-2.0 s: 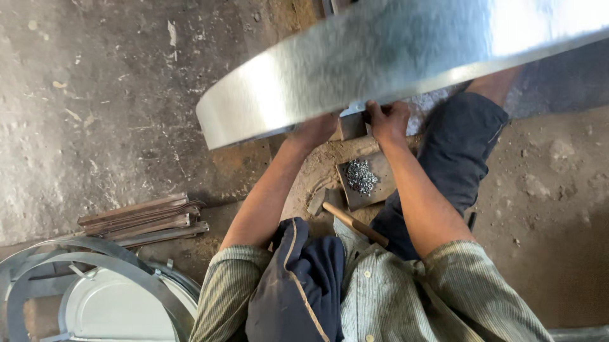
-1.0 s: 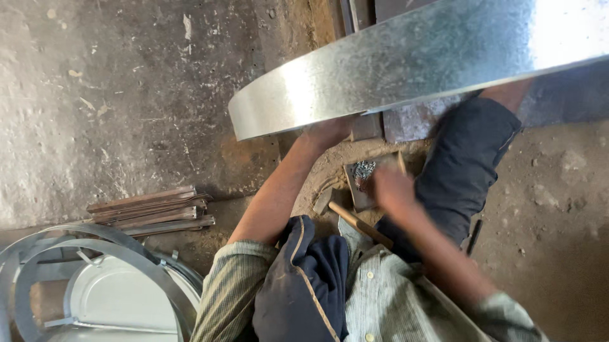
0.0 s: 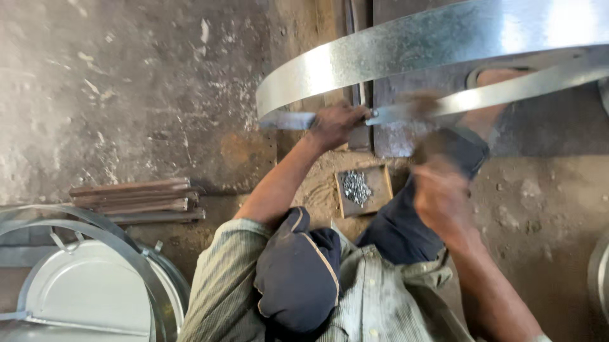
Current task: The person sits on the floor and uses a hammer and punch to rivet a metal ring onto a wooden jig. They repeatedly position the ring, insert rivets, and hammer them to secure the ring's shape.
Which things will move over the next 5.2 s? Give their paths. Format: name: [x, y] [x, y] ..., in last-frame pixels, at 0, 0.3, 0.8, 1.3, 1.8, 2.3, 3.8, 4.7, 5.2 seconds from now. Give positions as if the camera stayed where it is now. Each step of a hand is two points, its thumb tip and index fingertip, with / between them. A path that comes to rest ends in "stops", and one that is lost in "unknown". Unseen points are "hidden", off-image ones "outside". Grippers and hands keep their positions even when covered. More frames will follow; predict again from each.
galvanized metal ring: [423, 40] [428, 38] [424, 44] [425, 41] [418, 65] [411, 72] [402, 100] [418, 91] [403, 100]
wooden-handled hammer: [423, 133] [441, 138] [473, 147] [398, 137] [391, 151] [336, 214] stops
steel punch: [368, 114] [371, 114] [370, 113] [367, 111] [358, 114] [357, 116] [319, 182] stops
left hand: [363, 121]/[367, 112] [364, 123]/[368, 114] [363, 122]/[367, 113] [358, 119]/[359, 109] [357, 121]/[354, 107] [357, 123]/[354, 107] [332, 122]/[332, 119] [336, 125]/[335, 117] [333, 127]/[335, 122]
right hand: [430, 170]/[427, 174] [525, 241]/[498, 237] [440, 198]/[430, 207] [390, 169]/[390, 179] [380, 178]/[380, 195] [354, 206]/[363, 200] [370, 199]/[370, 192] [363, 123]/[372, 111] [364, 118]/[367, 111]

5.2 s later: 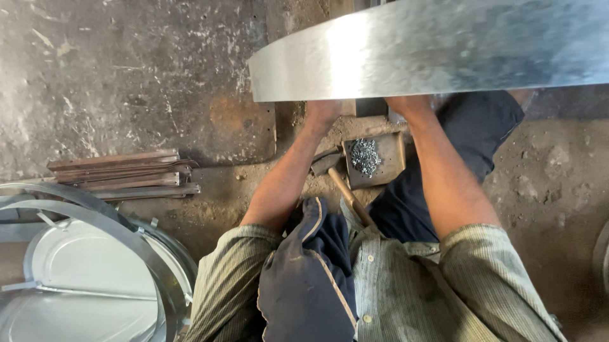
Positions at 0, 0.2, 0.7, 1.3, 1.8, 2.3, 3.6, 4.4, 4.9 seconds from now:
galvanized metal ring: [428, 48] [428, 49] [444, 34] [445, 25] [450, 24] [455, 30] outside outside outside
wooden-handled hammer: [343, 188] [343, 188] [338, 180] [493, 160] [393, 111] [403, 140] [332, 182] [517, 190] [569, 224]
left hand: [341, 83]/[343, 75] [342, 80]/[345, 74] [344, 80]/[340, 69] [347, 77]/[342, 67] [347, 75]/[338, 63] [342, 75]/[337, 62] [334, 74]/[332, 60] [338, 70]/[327, 68] [339, 69]/[326, 68]
right hand: [378, 71]/[382, 62] [378, 67]/[381, 59] [345, 198]/[355, 200] [427, 148]/[417, 152] [402, 138]/[401, 149] [391, 164]/[395, 180] [337, 204]/[351, 205] [457, 180]/[452, 164] [566, 232]/[513, 224]

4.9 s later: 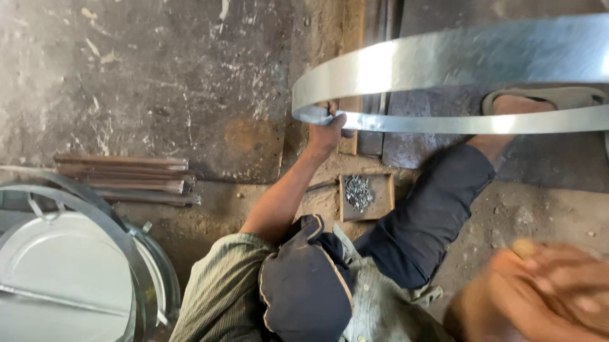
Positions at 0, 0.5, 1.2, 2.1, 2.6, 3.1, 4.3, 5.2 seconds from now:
galvanized metal ring: [452, 59] [453, 65] [465, 55] [492, 198] outside [554, 281] [533, 279] [533, 279]
wooden-handled hammer: [528, 252] [405, 229] [324, 215] [327, 222] stops
left hand: [345, 117]/[335, 114] [345, 115]/[336, 113] [344, 114]/[336, 109] [535, 115]/[529, 106] [494, 287]/[548, 298] [356, 209]/[372, 206] [357, 247]/[372, 252] [392, 239]/[401, 241]
right hand: [527, 259]/[485, 254] [533, 259]/[492, 261] [337, 246]/[343, 247] [534, 312]/[561, 332] outside outside outside outside

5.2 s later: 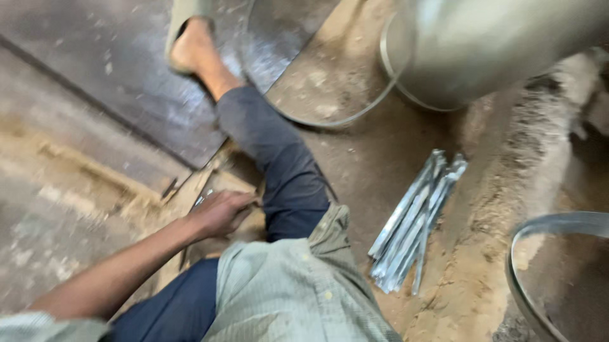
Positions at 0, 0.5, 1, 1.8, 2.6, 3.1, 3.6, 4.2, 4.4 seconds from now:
nested metal rings: [538, 228] [388, 265] [348, 134] [318, 126] stops
left hand: [251, 212]/[258, 204] [291, 196]/[297, 174] [265, 146]/[277, 104] [73, 187]/[1, 149] outside outside unknown
right hand: [465, 152]/[482, 153] [487, 143]/[493, 160] [473, 40]/[472, 63] [286, 83]/[287, 74] [222, 243]/[219, 240] [186, 235]/[191, 231] [181, 248]/[186, 246] outside outside

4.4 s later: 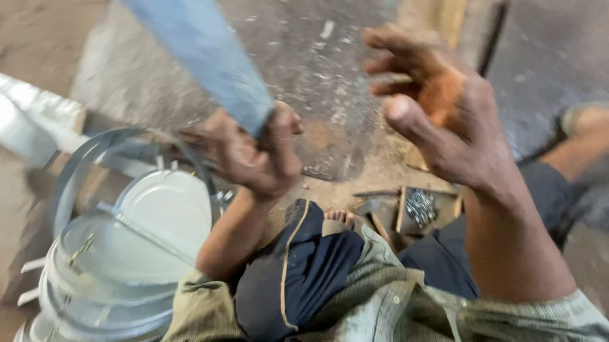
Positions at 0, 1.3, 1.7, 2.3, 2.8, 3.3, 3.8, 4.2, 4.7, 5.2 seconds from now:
curved galvanized metal band: [209, 57] [381, 162] [481, 149] [479, 168] [482, 166] [485, 169] [484, 168] [478, 165] [463, 162] [472, 162]
left hand: [276, 113]/[255, 110] [340, 142]/[349, 133] [399, 144]/[410, 133] [410, 149]/[434, 137] [421, 160]/[434, 144] [421, 160]/[432, 145] [422, 159]/[433, 145] [418, 155]/[433, 145] [416, 163]/[429, 149] [422, 161]/[430, 149]
right hand: [383, 105]/[377, 44] [474, 177]/[471, 172] [603, 166]/outside [596, 184]/[605, 174] outside outside outside outside [431, 223]/[438, 215] [434, 214]/[437, 211]

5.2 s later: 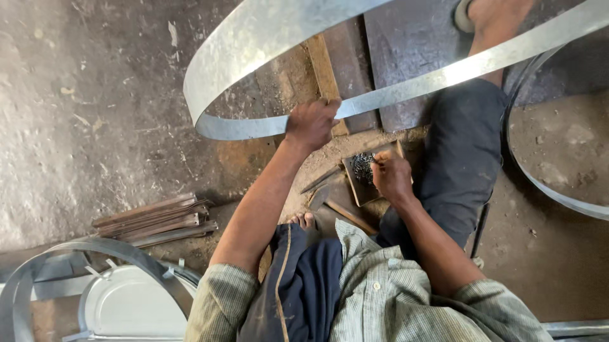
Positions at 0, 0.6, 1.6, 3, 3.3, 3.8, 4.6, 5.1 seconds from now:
steel punch: [321, 180] [321, 180] [321, 180] [324, 170] [316, 154] [343, 87] stops
curved galvanized metal band: [381, 98] [368, 86] [370, 100] [341, 109] [344, 108] [358, 107] stops
left hand: [335, 121]/[337, 105] [340, 109]/[337, 88] [340, 121]/[338, 101] [325, 183]/[321, 169] [322, 158]/[323, 152] [351, 100]/[349, 91] stops
right hand: [375, 162]/[376, 158] [356, 116]/[361, 109] [374, 104]/[374, 113] [355, 117]/[349, 97] stops

